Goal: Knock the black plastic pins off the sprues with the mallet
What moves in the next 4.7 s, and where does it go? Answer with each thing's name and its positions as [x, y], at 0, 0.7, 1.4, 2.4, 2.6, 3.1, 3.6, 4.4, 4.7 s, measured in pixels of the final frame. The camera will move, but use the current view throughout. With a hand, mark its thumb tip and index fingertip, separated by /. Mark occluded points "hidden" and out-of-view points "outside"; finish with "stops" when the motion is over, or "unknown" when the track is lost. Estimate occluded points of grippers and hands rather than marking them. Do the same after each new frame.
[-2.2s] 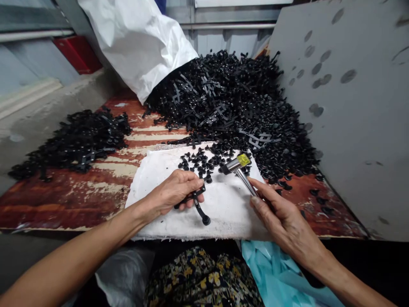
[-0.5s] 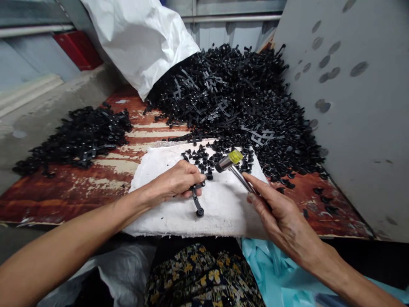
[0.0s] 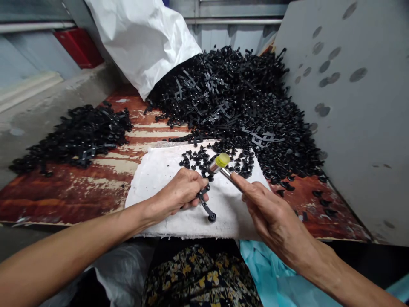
mallet with yellow and black tips: [238, 183] [247, 178] [253, 183] [233, 180] [229, 187] [243, 185] stops
black plastic lattice sprue: [201, 197] [202, 197] [219, 210] [185, 187] [183, 183] [187, 176] [188, 173] stops
left hand: [207, 180]/[204, 193] [209, 181]/[204, 192] [230, 202]/[223, 215] [195, 180]/[188, 188] [187, 177]/[184, 181] [194, 172]/[184, 167] [196, 171]/[185, 171] stops
right hand: [252, 199]/[230, 173] [255, 200]/[236, 169] [243, 188]/[239, 165] [240, 187]/[225, 169] [238, 193]/[219, 175] [245, 191]/[234, 173] stops

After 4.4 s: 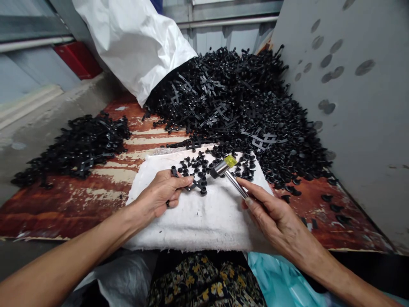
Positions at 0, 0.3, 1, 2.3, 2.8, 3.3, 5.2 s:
mallet with yellow and black tips: [243, 193] [242, 193] [231, 189] [248, 186] [237, 190] [220, 185] hidden
black plastic lattice sprue: [188, 181] [188, 182] [189, 182] [189, 184] [190, 185] [173, 210] hidden
left hand: [197, 180]/[183, 179] [195, 179]/[183, 179] [197, 180]/[186, 176] [197, 180]/[189, 179] [196, 180]/[189, 181] [181, 193]/[171, 202] [183, 145]/[185, 141]
right hand: [246, 199]/[233, 180] [245, 200]/[231, 179] [244, 204]/[224, 180] [253, 209]/[233, 174] [247, 209]/[222, 178] [233, 198]/[210, 177] unknown

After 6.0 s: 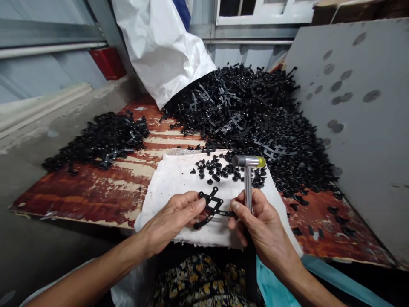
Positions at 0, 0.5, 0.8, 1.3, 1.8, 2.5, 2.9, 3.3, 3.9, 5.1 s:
mallet with yellow and black tips: [249, 203] [247, 199] [252, 196] [252, 196] [252, 196] [252, 195] [245, 193] [244, 184] [244, 182] [231, 194]
black plastic lattice sprue: [212, 207] [203, 192] [204, 188] [206, 188] [207, 187] [207, 187] [205, 187] [204, 188] [203, 188] [219, 213]
left hand: [211, 198]/[207, 207] [208, 179]/[201, 188] [210, 176]/[202, 186] [212, 177]/[205, 185] [213, 176]/[205, 184] [215, 176]/[204, 184] [209, 177]/[202, 182] [205, 177]/[201, 182] [210, 178]/[201, 183] [224, 200]/[212, 202]
right hand: [231, 199]/[238, 203] [233, 197]/[235, 205] [240, 195]/[242, 204] [241, 194]/[242, 204] [240, 195]/[242, 205] [241, 193]/[241, 205] [243, 194]/[234, 195] [252, 197]/[236, 170] [252, 202]/[236, 171] [224, 196]/[223, 195]

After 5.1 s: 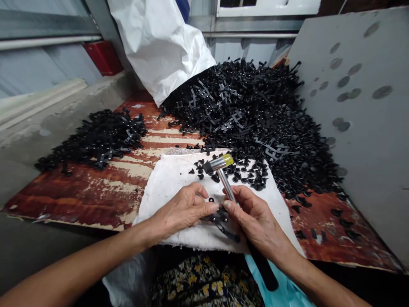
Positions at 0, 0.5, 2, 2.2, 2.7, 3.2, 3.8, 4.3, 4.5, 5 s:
mallet with yellow and black tips: [231, 198] [231, 200] [256, 195] [256, 195] [256, 195] [257, 195] [257, 197] [251, 198] [252, 192] [244, 188]
black plastic lattice sprue: [218, 217] [212, 227] [209, 198] [209, 197] [210, 196] [210, 196] [207, 194] [201, 194] stops
left hand: [223, 205]/[211, 205] [217, 210]/[207, 224] [220, 188]/[206, 201] [221, 187]/[207, 200] [223, 186]/[208, 197] [221, 187]/[206, 198] [222, 189]/[203, 195] [214, 190]/[198, 191] stops
right hand: [224, 200]/[223, 199] [225, 200]/[221, 200] [259, 200]/[248, 192] [259, 200]/[247, 192] [260, 200]/[247, 191] [261, 199]/[248, 190] [260, 201]/[247, 190] [258, 207]/[243, 183] [260, 208]/[243, 178] [261, 212]/[243, 178]

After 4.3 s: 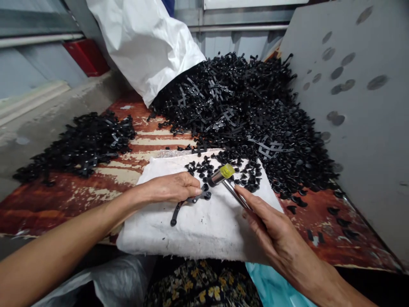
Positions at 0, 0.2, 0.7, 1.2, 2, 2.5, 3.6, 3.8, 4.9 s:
mallet with yellow and black tips: [243, 203] [242, 198] [235, 193] [240, 198] [233, 193] [237, 196] [239, 199] [239, 193] [244, 244]
black plastic lattice sprue: [190, 200] [190, 200] [188, 199] [188, 198] [187, 196] [186, 193] [186, 195] [191, 205] [225, 270]
left hand: [204, 195]/[187, 197] [203, 195]/[190, 198] [206, 196]/[188, 197] [205, 196]/[187, 197] [205, 197]/[187, 196] [201, 196]/[186, 193] [202, 193]/[185, 195] [209, 201]/[192, 205] [218, 244]/[229, 254]
right hand: [250, 212]/[233, 187] [252, 214]/[231, 183] [254, 218]/[231, 183] [254, 224]/[232, 186] [253, 220]/[227, 187] [253, 219]/[231, 186] [247, 212]/[229, 184] [231, 199]/[226, 189] [233, 249]/[230, 233]

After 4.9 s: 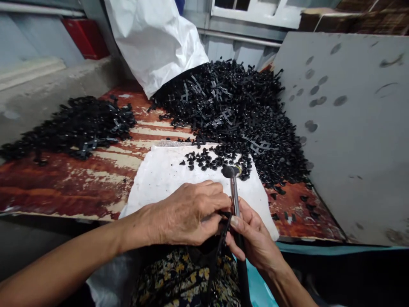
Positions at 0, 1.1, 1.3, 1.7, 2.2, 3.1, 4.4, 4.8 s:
mallet with yellow and black tips: [237, 213] [232, 226] [232, 230] [246, 220] [232, 220] [260, 207] [256, 197] [255, 198]
black plastic lattice sprue: [222, 232] [217, 245] [214, 249] [211, 228] [206, 214] [184, 183] [188, 180] [188, 181]
left hand: [217, 213]/[225, 220] [212, 221]/[218, 230] [213, 227]/[219, 238] [190, 243]/[201, 231] [195, 197]/[196, 205] [196, 171]/[196, 172] [200, 168]/[198, 171] [199, 169]/[197, 171]
right hand: [230, 215]/[225, 208] [224, 232]/[222, 227] [223, 231]/[219, 226] [234, 214]/[235, 214] [223, 219]/[220, 216] [249, 202]/[247, 200] [246, 198]/[244, 198] [247, 197]/[244, 199]

